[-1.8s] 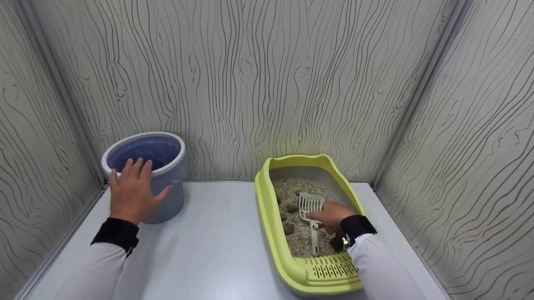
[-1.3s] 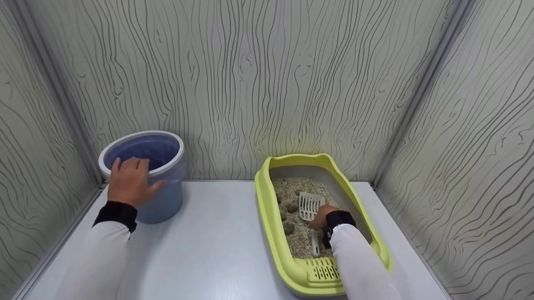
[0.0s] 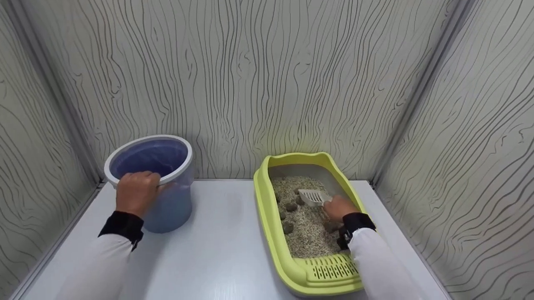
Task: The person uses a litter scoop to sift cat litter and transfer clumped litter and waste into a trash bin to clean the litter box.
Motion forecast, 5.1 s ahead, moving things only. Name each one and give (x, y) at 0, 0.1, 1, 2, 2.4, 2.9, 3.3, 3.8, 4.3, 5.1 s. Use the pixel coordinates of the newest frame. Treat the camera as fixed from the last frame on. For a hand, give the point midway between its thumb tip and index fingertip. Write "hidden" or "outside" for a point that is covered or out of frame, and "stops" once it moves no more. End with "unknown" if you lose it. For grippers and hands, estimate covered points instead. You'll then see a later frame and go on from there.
blue trash bin with white rim: (155, 181) (160, 182) (213, 200) stops
white slotted litter scoop: (317, 198) (320, 195) (345, 223) (334, 234) (327, 229) (327, 217) (328, 208) (328, 196) (327, 194) (323, 199)
gray litter clump: (330, 226) (330, 226) (330, 226) (330, 226) (320, 219) (321, 209) (321, 201) (322, 192) (317, 196) (314, 197)
left hand: (171, 195) (175, 197) (223, 222) stops
right hand: (335, 210) (338, 210) (372, 229) (359, 237) (351, 236) unknown

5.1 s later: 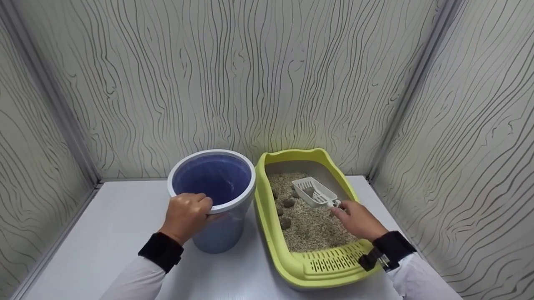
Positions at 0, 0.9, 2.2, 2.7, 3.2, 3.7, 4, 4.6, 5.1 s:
white slotted litter scoop: (319, 194) (320, 194) (320, 187) (311, 175) (287, 161) (258, 158) (243, 160) (231, 163) (242, 157)
gray litter clump: (310, 192) (325, 190) (310, 189) (299, 178) (275, 164) (248, 161) (235, 167) hidden hidden
right hand: (339, 219) (340, 219) (341, 210) (333, 198) (311, 184) (282, 180) (269, 181) (256, 180) (271, 178)

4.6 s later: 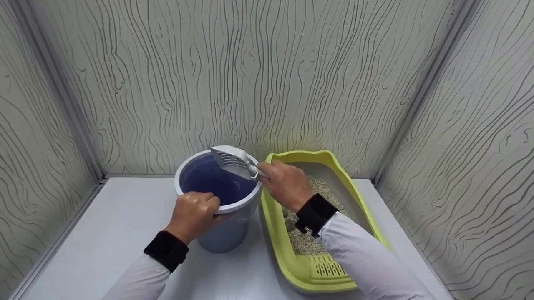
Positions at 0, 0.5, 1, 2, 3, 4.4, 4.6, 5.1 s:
white slotted litter scoop: (239, 163) (250, 157) (295, 156) (333, 187) (320, 210) (309, 202) (311, 198) (320, 184)
gray litter clump: (302, 195) (302, 195) (302, 195) (302, 195) (302, 195) (303, 191) (305, 188) (312, 177)
right hand: (264, 181) (279, 179) (321, 182) (356, 209) (339, 224) (324, 218) (328, 217) (338, 208)

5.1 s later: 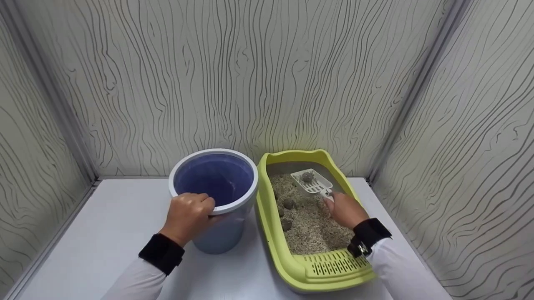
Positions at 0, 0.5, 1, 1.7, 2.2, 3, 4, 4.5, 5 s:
white slotted litter scoop: (315, 183) (320, 186) (315, 194) (314, 196) (315, 196) (314, 195) (307, 184) (289, 161) (252, 156)
gray litter clump: (307, 177) (308, 188) (305, 189) (303, 191) (320, 196) (301, 196) (293, 186) (276, 164) (240, 162)
right hand: (333, 206) (340, 213) (336, 220) (337, 224) (337, 224) (335, 221) (329, 210) (315, 188) (279, 180)

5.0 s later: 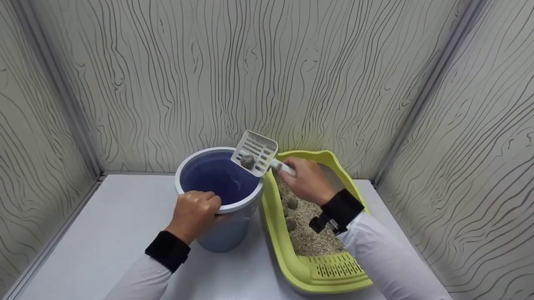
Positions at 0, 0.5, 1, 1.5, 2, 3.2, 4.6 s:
white slotted litter scoop: (259, 155) (240, 162) (245, 162) (271, 157) (314, 164) (322, 199) (307, 194)
right hand: (286, 181) (270, 179) (275, 180) (299, 181) (338, 188) (342, 215) (321, 209)

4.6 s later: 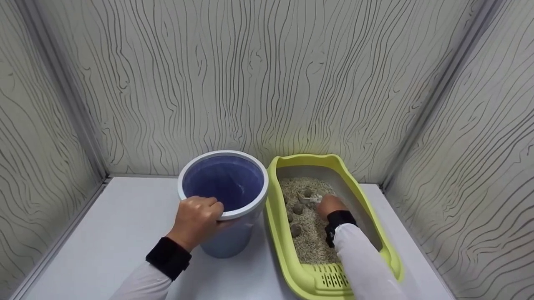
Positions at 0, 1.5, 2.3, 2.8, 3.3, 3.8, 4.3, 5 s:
white slotted litter scoop: (312, 199) (328, 180) (331, 187) (328, 192) (325, 196) stops
small gray litter clump: (307, 193) (324, 178) (329, 191) (315, 197) (320, 195) (324, 194) (329, 193) (314, 206)
right hand: (327, 215) (348, 212) (357, 222) (352, 226) (348, 229) stops

